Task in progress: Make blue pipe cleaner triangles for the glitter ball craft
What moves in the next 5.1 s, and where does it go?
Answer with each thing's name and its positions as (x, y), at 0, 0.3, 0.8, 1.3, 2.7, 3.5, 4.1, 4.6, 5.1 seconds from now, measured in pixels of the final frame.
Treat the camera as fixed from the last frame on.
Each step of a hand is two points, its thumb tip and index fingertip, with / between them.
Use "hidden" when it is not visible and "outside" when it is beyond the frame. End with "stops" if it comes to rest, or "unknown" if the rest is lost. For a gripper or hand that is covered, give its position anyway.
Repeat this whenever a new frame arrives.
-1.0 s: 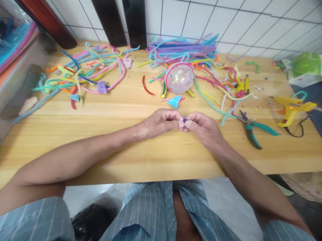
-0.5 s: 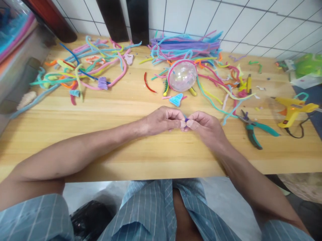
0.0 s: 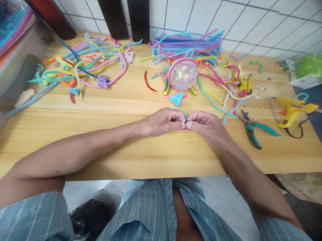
small dark purple pipe cleaner piece: (186, 121) (186, 121) (187, 118) (190, 115) (186, 116) (185, 118) (184, 114) (182, 113) (182, 112)
left hand: (187, 128)/(182, 130) (186, 128)/(182, 130) (187, 122)/(185, 125) (188, 118)/(187, 123) (192, 116)/(183, 115) (190, 118)/(182, 117) (186, 119)/(184, 110) (182, 116)/(181, 112) (182, 116)/(182, 113)
right hand: (182, 125)/(187, 125) (184, 122)/(187, 124) (187, 113)/(189, 118) (191, 111)/(192, 116) (186, 117)/(188, 112) (184, 122)/(187, 116) (184, 117)/(187, 112) (183, 116)/(183, 110) (183, 114)/(181, 111)

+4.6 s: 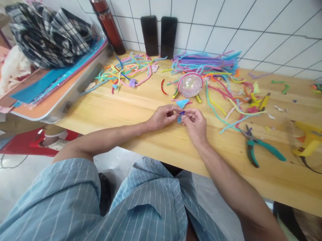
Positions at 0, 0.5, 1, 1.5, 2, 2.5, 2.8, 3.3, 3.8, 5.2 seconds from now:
left hand: (181, 115)/(183, 113) (181, 116)/(183, 114) (181, 115)/(184, 113) (182, 110)/(183, 112) (182, 111)/(177, 115) (182, 107)/(177, 113) (181, 108)/(177, 114) (181, 109)/(176, 113) (181, 110)/(176, 114) (178, 117)/(178, 120)
right hand: (182, 115)/(184, 112) (183, 115)/(182, 112) (184, 114)/(185, 110) (181, 114)/(185, 114) (181, 114)/(188, 112) (176, 117)/(180, 118) (175, 116)/(180, 119) (178, 115)/(185, 113) (183, 116)/(183, 115) (183, 120)/(182, 121)

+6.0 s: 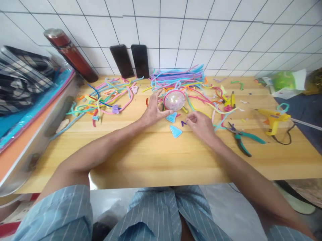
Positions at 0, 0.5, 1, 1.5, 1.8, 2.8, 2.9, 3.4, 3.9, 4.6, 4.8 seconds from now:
small dark purple pipe cleaner piece: (183, 123) (183, 123) (183, 123) (184, 120) (179, 107) (177, 106) stops
left hand: (172, 113)/(164, 92) (176, 111)/(170, 91) (175, 113)/(169, 91) (174, 115)/(170, 90) (173, 114)/(171, 88) (175, 112)/(172, 87) (175, 112)/(172, 87) (175, 112)/(173, 88) stops
right hand: (186, 119)/(186, 118) (183, 107)/(182, 100) (190, 123)/(189, 123) (186, 118)/(186, 120) (181, 107)/(181, 109) (181, 103)/(179, 102) (181, 102)/(180, 98) (181, 104)/(184, 99) (180, 107)/(177, 102) (176, 105)/(177, 105) (177, 105)/(182, 97)

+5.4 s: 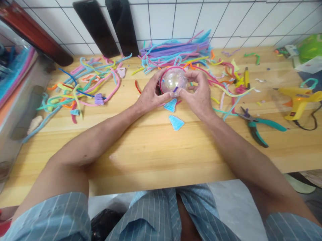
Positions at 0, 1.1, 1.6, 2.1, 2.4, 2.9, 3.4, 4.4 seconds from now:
small dark purple pipe cleaner piece: (176, 89) (176, 90) (176, 90) (177, 91) (174, 94) (177, 93) (177, 93) (182, 102)
right hand: (174, 90)/(184, 76) (175, 89)/(182, 74) (175, 90)/(180, 77) (176, 92)/(182, 79) (175, 92)/(180, 79) (179, 97)/(179, 78) (178, 96)/(181, 79) (185, 102)/(186, 102)

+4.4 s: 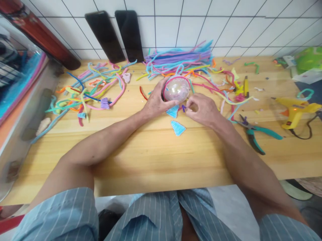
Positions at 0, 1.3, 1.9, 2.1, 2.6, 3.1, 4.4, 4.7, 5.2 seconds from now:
small dark purple pipe cleaner piece: (184, 108) (185, 115) stops
left hand: (177, 106)/(171, 76) (160, 89)/(157, 90) (159, 81)/(153, 95) (154, 79)/(151, 98) (152, 89)/(155, 99) (162, 102)/(155, 113) stops
right hand: (187, 108)/(188, 109) (201, 95)/(194, 91) (192, 93)/(200, 103) (185, 99)/(194, 108) (184, 101)/(192, 109) (181, 119)/(192, 128) (176, 133)/(179, 128) (178, 130)/(180, 122) (178, 131)/(178, 131)

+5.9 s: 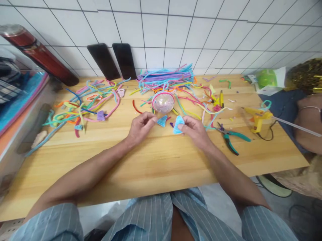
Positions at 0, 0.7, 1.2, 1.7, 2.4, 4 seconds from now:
light blue pipe cleaner triangle: (179, 125) (132, 95) (172, 139) (171, 140) (170, 143) (170, 143)
yellow hot glue gun: (260, 118) (260, 118) (260, 118) (260, 118) (260, 118) (280, 95)
left hand: (158, 121)/(156, 122) (135, 96)/(127, 109) (171, 141)/(164, 145) (170, 146)/(162, 147) (167, 142)/(164, 138) (171, 147)/(168, 130)
right hand: (174, 126)/(179, 129) (185, 128)/(191, 134) (187, 138)/(185, 132) (174, 139)/(175, 141) (216, 139)/(216, 139) (261, 101)/(261, 103)

